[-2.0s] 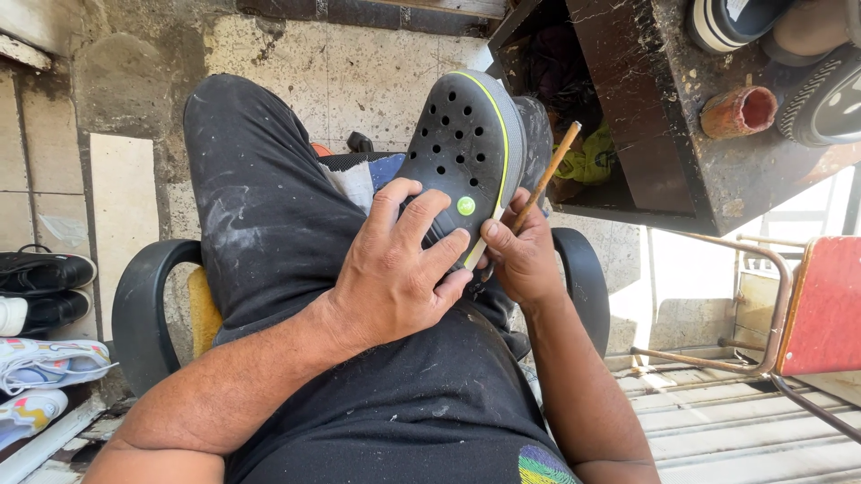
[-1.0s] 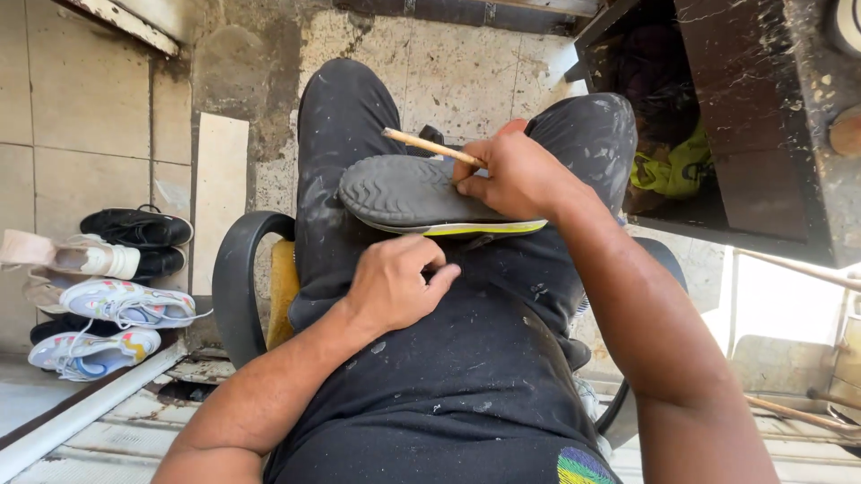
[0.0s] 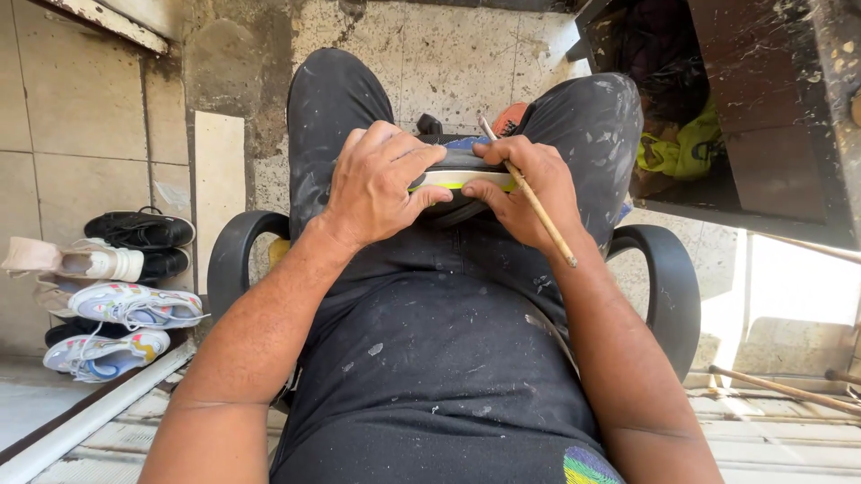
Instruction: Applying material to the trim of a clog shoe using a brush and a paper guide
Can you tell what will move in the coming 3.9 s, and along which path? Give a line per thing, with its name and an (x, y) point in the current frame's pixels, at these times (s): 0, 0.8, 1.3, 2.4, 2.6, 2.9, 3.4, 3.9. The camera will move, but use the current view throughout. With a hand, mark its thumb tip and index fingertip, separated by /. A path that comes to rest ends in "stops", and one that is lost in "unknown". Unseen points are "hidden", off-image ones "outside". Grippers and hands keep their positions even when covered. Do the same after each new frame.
black clog with white and lime trim: (451, 177) (437, 182) (446, 182) (450, 181) (456, 180) (459, 162) (461, 145) (459, 134)
thin wooden-handled brush: (530, 195) (547, 182) (559, 187) (537, 172) (563, 172) (580, 170) (642, 162) (650, 180)
left hand: (455, 194)/(444, 153) (402, 195)/(376, 150) (424, 187)/(406, 156) (441, 170)/(417, 155) (440, 162)/(419, 152) (434, 172)/(413, 127) (393, 85)/(386, 92) (362, 110)/(360, 63)
right hand: (464, 183)/(486, 158) (469, 190)/(498, 156) (487, 179)/(516, 156) (470, 172)/(496, 149) (496, 172)/(511, 151) (523, 160)/(544, 138) (579, 152)/(619, 120) (592, 153)/(613, 140)

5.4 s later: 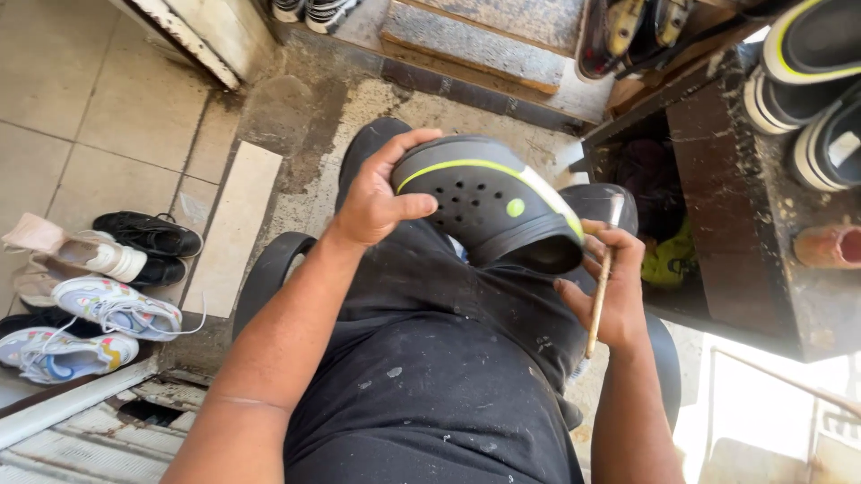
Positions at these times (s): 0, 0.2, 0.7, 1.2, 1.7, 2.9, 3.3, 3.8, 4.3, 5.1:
black clog with white and lime trim: (491, 202) (495, 234) (476, 275) (481, 277) (491, 276) (475, 275) (486, 277) (494, 277) (512, 265) (473, 197)
thin wooden-handled brush: (601, 276) (612, 280) (551, 291) (556, 300) (574, 306) (545, 283) (582, 299) (580, 310) (642, 353) (571, 221)
left hand: (437, 210)/(431, 133) (445, 253)/(454, 177) (468, 259)/(443, 237) (474, 272)/(449, 250) (504, 280)/(487, 256) (474, 252)/(470, 251) (485, 263)/(475, 252) (488, 323)/(489, 250) (491, 298)/(481, 241) (431, 185)/(459, 170)
right hand: (556, 284)/(606, 240) (562, 268)/(600, 236) (502, 278)/(547, 256) (508, 283)/(542, 261) (529, 294)/(551, 275) (501, 277)/(532, 253) (536, 289)/(555, 267) (547, 304)/(563, 277) (584, 327)/(652, 326) (516, 194)/(568, 164)

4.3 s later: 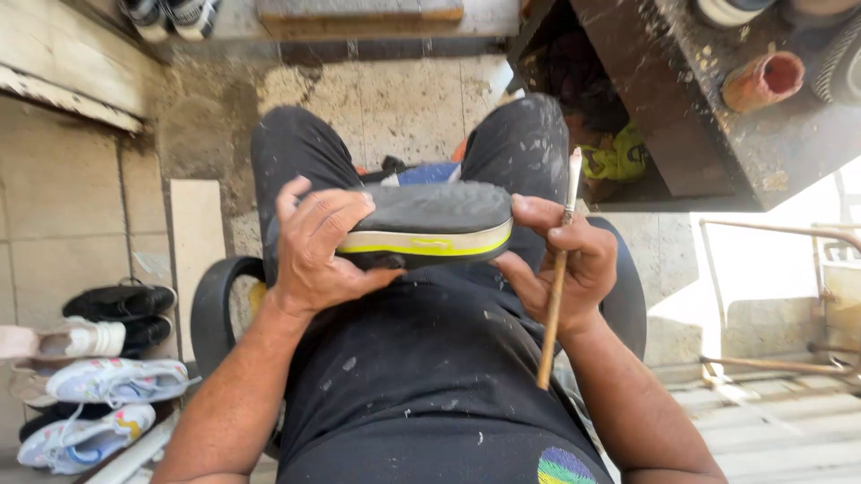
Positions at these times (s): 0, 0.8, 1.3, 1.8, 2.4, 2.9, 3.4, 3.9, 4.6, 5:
black clog with white and lime trim: (410, 225) (368, 165) (429, 247) (453, 212) (439, 189) (428, 186) (426, 188) stops
thin wooden-handled brush: (560, 269) (459, 158) outside outside outside (750, 119) (585, 157) (572, 157) (570, 139) (572, 144)
left hand: (408, 262)/(371, 211) (331, 165)/(354, 140) (438, 195)/(467, 180) (485, 246)/(529, 220) (461, 212)/(483, 195) (473, 185)/(472, 185) (459, 181)/(459, 176) stops
right hand: (501, 261)/(561, 238) (399, 148)/(437, 98) (810, 139)/(789, 117) (824, 71)/(829, 64) outside (782, 102)/(746, 117) (503, 180)/(511, 169) (494, 175)/(501, 171) (498, 168)/(506, 168) (498, 162)/(507, 161)

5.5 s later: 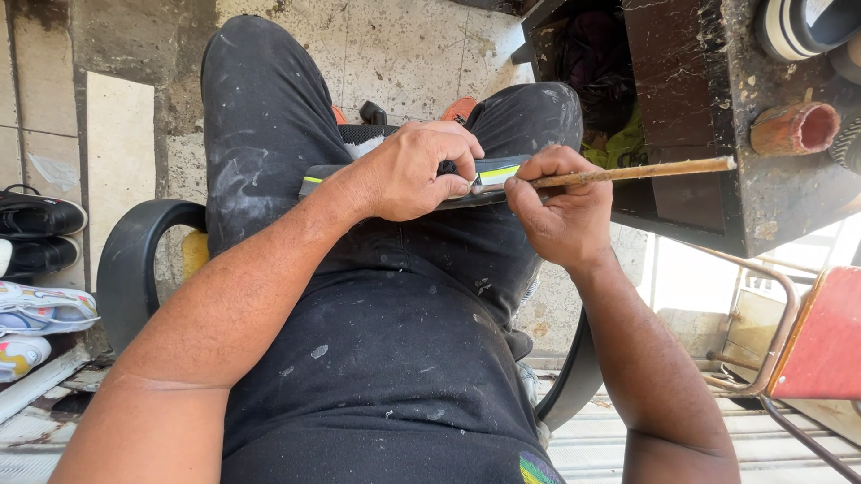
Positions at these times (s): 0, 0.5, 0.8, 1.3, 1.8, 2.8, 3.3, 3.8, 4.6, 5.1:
black clog with white and lime trim: (424, 183) (424, 183) (424, 182) (420, 183) (420, 184) (419, 185) (414, 192) (406, 191) (416, 188) (414, 188)
thin wooden-handled brush: (603, 175) (607, 165) (612, 162) (608, 177) (610, 174) (710, 163) (547, 232) (507, 236) (613, 237) (604, 242)
left hand: (467, 186)/(467, 182) (462, 188)/(469, 181) (460, 188)/(469, 181) (459, 187)/(466, 179) (462, 189)/(467, 180) (464, 180)/(464, 169) (466, 201)/(465, 167) (455, 205)/(461, 168) (466, 194)/(466, 158) (467, 199)/(466, 160)
right hand: (510, 176)/(523, 180) (517, 169)/(529, 168) (523, 163)/(535, 164) (506, 176)/(518, 180) (514, 172)/(528, 175) (652, 126)/(656, 129) (499, 227)/(516, 195) (476, 232)/(478, 197) (558, 202)/(613, 176) (547, 214)/(602, 191)

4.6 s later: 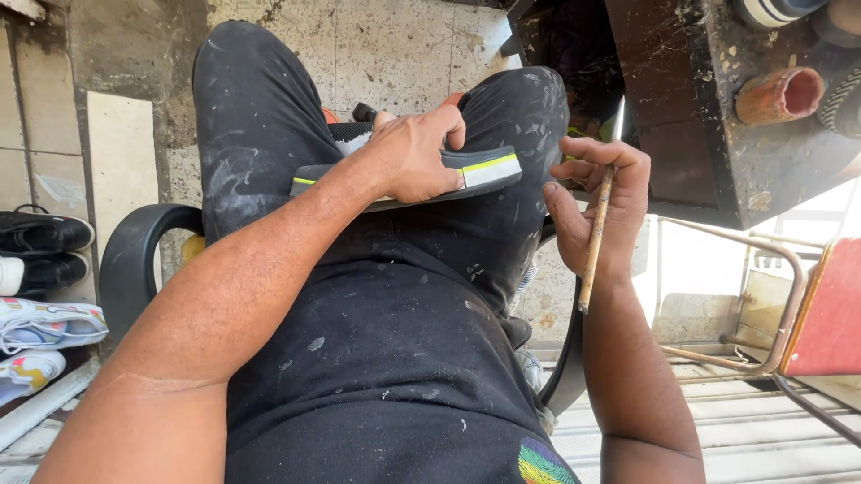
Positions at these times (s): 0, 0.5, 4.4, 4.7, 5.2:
black clog with white and lime trim: (408, 179) (404, 180) outside outside hidden
thin wooden-handled brush: (601, 212) (591, 216) hidden hidden (570, 75)
left hand: (457, 181)/(455, 147) (458, 186)/(454, 148) outside outside unknown
right hand: (546, 182)/(597, 151) (535, 194)/(587, 166) unknown

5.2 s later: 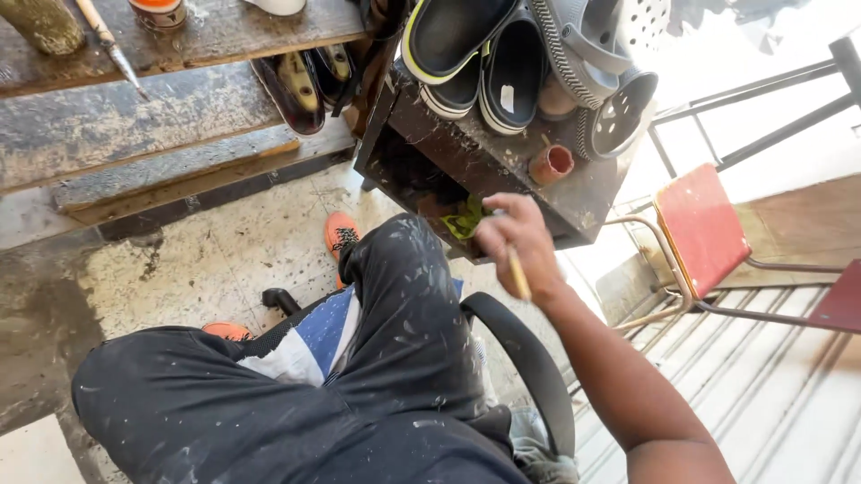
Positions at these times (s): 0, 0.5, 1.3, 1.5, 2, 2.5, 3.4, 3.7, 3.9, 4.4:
thin wooden-handled brush: (511, 258) (631, 19) (510, 174) (453, 210) (679, 260) (702, 184) (688, 209) (654, 253) (587, 296) (556, 318)
black clog with white and lime trim: (455, 27) (561, 47) (413, 246) (403, 268) (443, 322) (432, 331) (440, 327) (447, 321) stops
right hand: (479, 229)/(474, 239) (619, 32)/(645, 24) (509, 226)/(517, 198) (443, 298)/(436, 268) (667, 241)/(647, 253) (669, 191)/(668, 186) (678, 198)/(681, 204) (652, 266)/(656, 252) (536, 306)/(550, 300) (497, 315)/(509, 321)

